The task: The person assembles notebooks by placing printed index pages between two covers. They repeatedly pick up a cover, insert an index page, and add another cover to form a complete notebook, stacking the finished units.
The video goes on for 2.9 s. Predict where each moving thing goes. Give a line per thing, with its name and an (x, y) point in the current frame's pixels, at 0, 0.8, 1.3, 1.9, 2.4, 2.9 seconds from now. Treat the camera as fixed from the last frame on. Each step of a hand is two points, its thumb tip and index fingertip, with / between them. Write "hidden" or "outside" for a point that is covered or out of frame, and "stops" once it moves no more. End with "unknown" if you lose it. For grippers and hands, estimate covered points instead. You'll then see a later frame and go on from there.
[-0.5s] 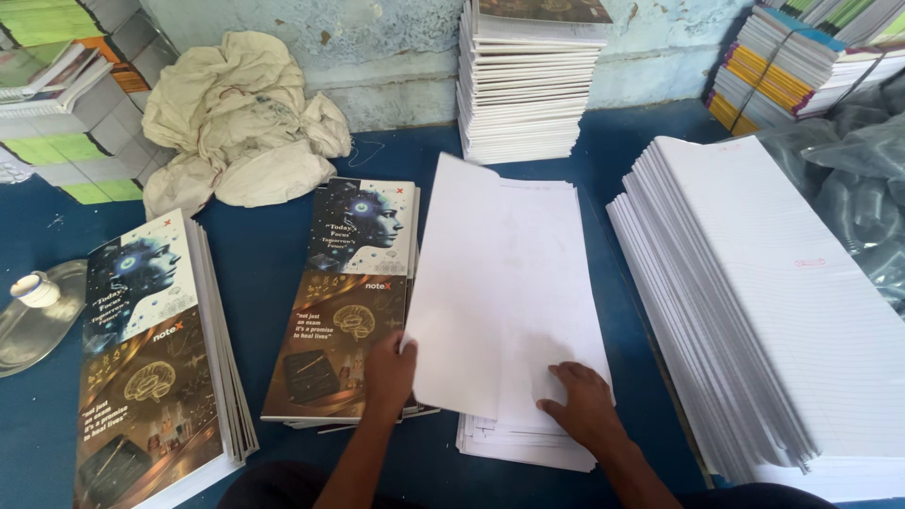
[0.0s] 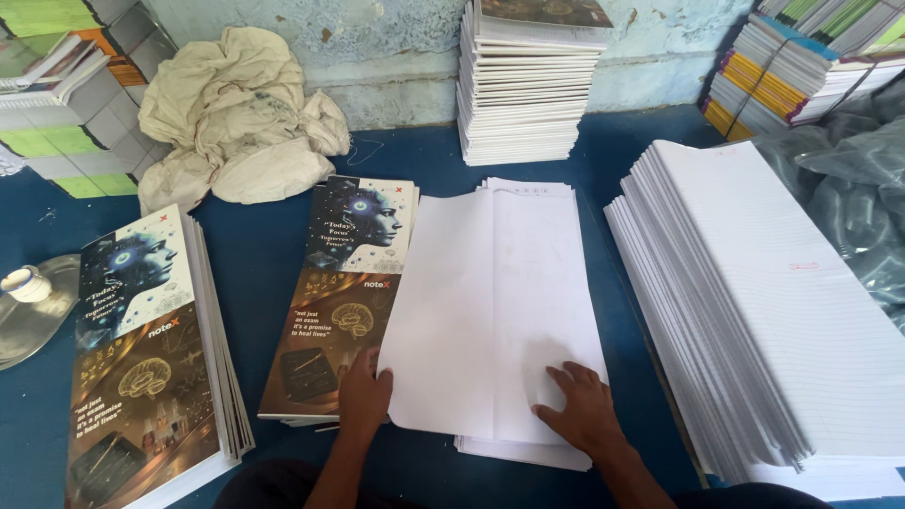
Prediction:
left hand: (390, 370)/(378, 350) (393, 383)/(375, 360) (397, 373)/(395, 352) (397, 369)/(396, 351) (394, 367)/(393, 351) (414, 359)/(412, 344)
right hand: (537, 411)/(553, 368) (544, 407)/(560, 373) (547, 386)/(552, 360) (647, 291)/(664, 256) (721, 311)/(738, 291) (722, 310)/(738, 292)

